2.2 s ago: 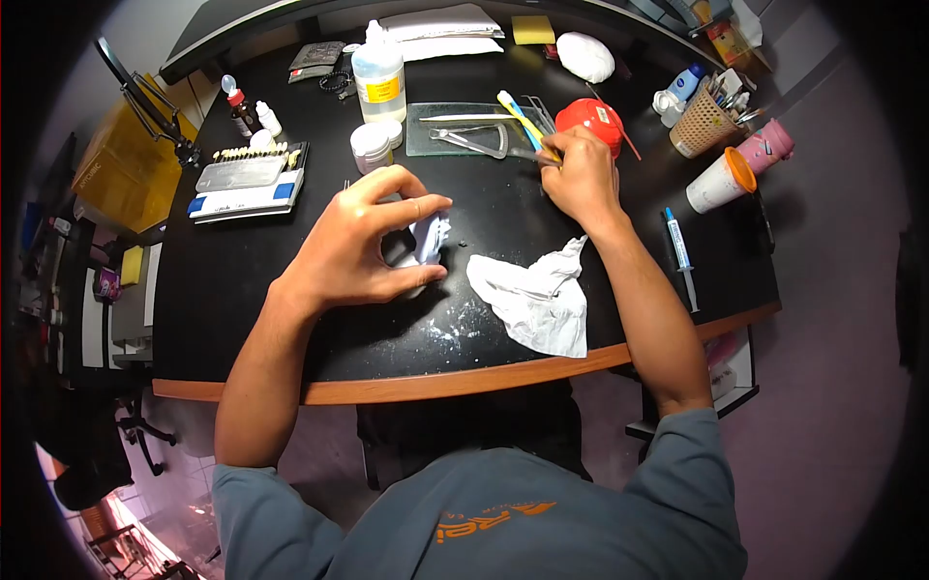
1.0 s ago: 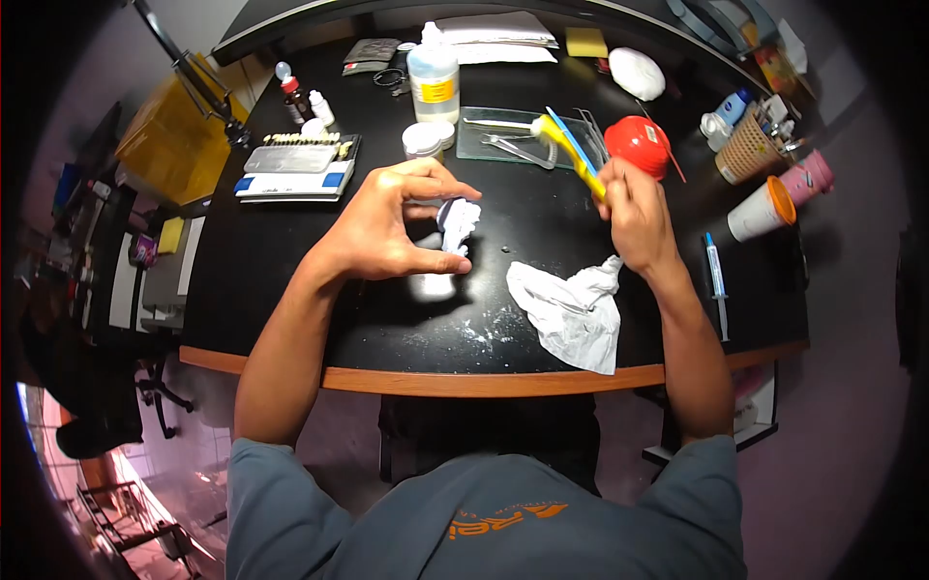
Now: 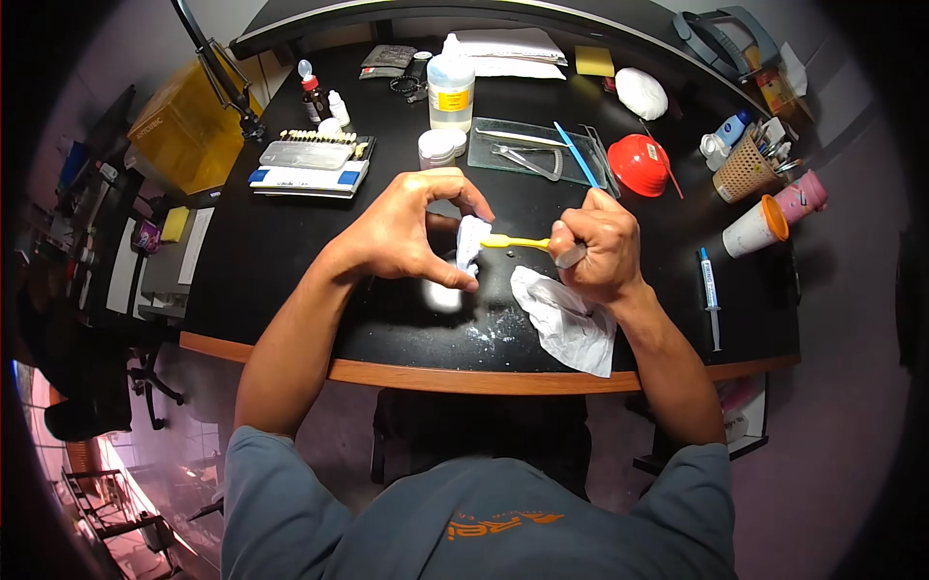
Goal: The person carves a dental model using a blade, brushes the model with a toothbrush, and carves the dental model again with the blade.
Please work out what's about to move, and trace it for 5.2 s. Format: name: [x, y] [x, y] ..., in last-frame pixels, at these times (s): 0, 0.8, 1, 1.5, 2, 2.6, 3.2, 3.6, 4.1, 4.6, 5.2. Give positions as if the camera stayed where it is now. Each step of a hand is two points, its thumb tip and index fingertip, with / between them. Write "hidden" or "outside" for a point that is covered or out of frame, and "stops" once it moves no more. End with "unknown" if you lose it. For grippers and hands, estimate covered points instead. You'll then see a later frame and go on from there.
pale blue dental model: [470, 242] [481, 245] [476, 230] [487, 236] [494, 246] [490, 247] [489, 254] [485, 234] [460, 197] [468, 198] [482, 205]
yellow toothbrush: [536, 244] [533, 249] [566, 237] [565, 236] [555, 223] [543, 259] [537, 244] [533, 245] [567, 234] [532, 233] [532, 233]
metal scalpel blade: [572, 255] [570, 253] [602, 242] [600, 242] [589, 235] [576, 256] [570, 244] [567, 246] [588, 223] [595, 217] [618, 233]
left hand: [472, 287]/[486, 222] [480, 290]/[502, 222] [481, 282]/[498, 203] [497, 291]/[493, 203] [508, 285]/[503, 221] [493, 282]/[504, 226] [478, 289]/[507, 229] [479, 278]/[500, 210] [401, 155]/[484, 176] [409, 162]/[487, 169] [494, 245]/[495, 173]
right hand: [554, 232]/[574, 245] [553, 232]/[579, 247] [578, 220]/[602, 237] [584, 217]/[603, 235] [572, 217]/[586, 227] [565, 245]/[580, 248] [554, 235]/[568, 239] [557, 235]/[567, 236] [597, 235]/[598, 237] [595, 217]/[604, 230] [628, 215]/[571, 225]

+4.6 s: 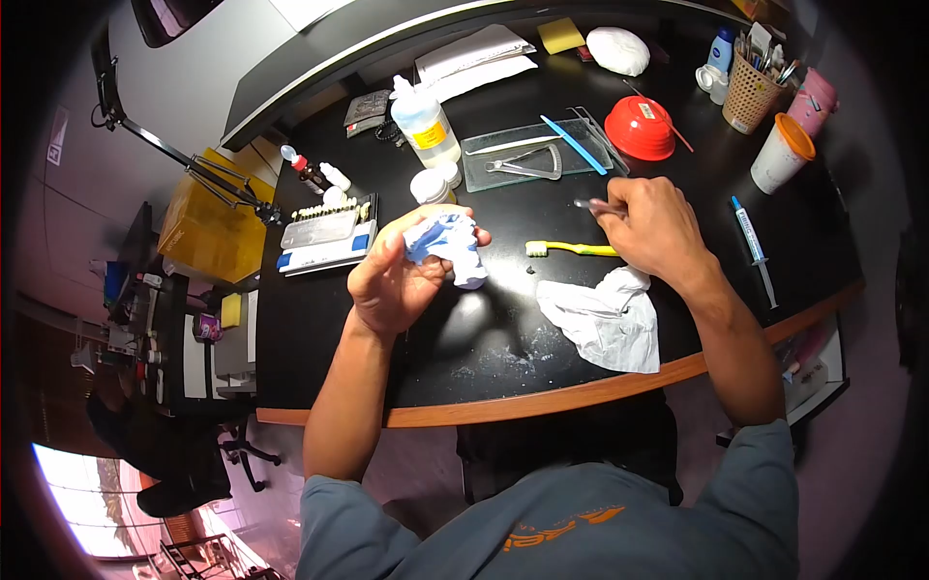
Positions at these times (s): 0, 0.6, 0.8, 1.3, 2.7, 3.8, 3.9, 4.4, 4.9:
pale blue dental model: [449, 245] [473, 241] [479, 244] [498, 262] [515, 259] [513, 265] stops
metal scalpel blade: [602, 206] [612, 229] [605, 242] [572, 291] [601, 289] [597, 300] stops
left hand: [378, 235]/[462, 207] [497, 276]/[476, 204] [512, 273]/[481, 205] [523, 284]/[491, 239] [520, 286]/[511, 228] [516, 291]/[504, 243] stops
right hand: [602, 207]/[617, 216] [608, 211]/[566, 232] [561, 232]/[559, 235] [530, 280]/[537, 261] [551, 267]/[557, 258] [549, 276]/[574, 284] [550, 276]/[573, 284] [551, 278]/[576, 285] [549, 282]/[578, 290]

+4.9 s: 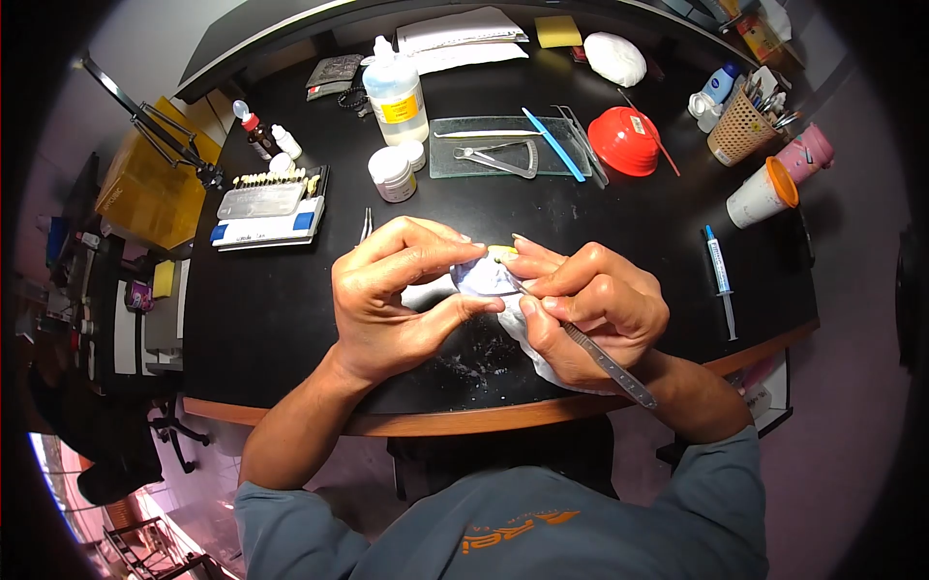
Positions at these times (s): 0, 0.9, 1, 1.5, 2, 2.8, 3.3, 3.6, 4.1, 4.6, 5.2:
metal scalpel blade: [576, 335] [582, 343] [581, 342] [575, 338] [576, 336] [585, 338] [595, 337] [595, 337] [590, 336] [594, 340] [581, 347]
left hand: [486, 304]/[477, 250] [484, 312]/[481, 254] [486, 308]/[483, 257] [483, 312]/[477, 256] [484, 303]/[480, 253] [489, 313]/[481, 255] [490, 321]/[482, 260] [488, 319]/[482, 260] [490, 325]/[482, 258] [487, 326]/[485, 260] [487, 313]/[484, 265]

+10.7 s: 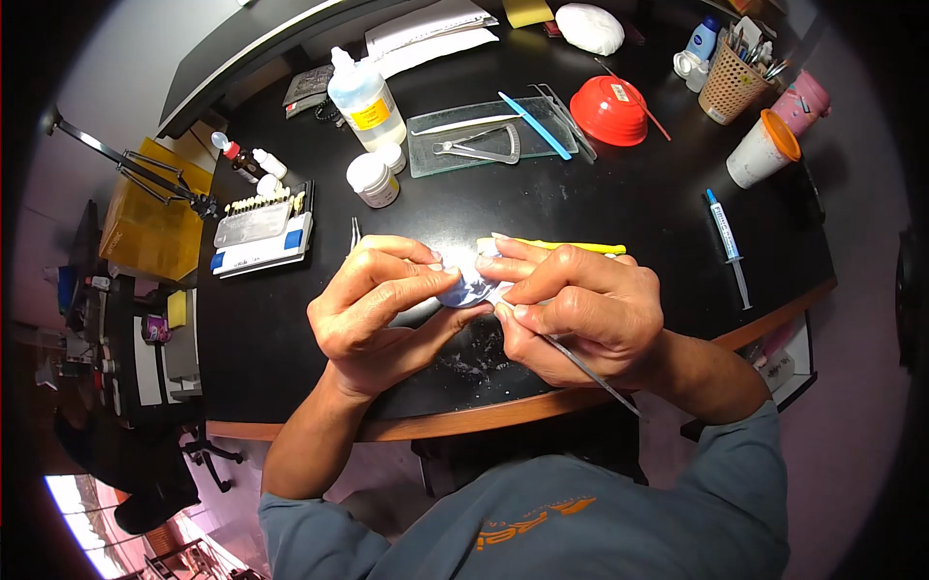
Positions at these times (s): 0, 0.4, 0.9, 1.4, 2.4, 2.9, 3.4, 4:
metal scalpel blade: [562, 349] [570, 344] [566, 353] [585, 333] [565, 347] [567, 337] [572, 341] [565, 360]
left hand: [476, 304]/[456, 273] [484, 310]/[456, 271] [484, 310]/[457, 274] [487, 305]/[457, 271] [459, 292]/[455, 293] [458, 298]/[459, 289] [474, 301]/[456, 277] [471, 300]/[456, 279]

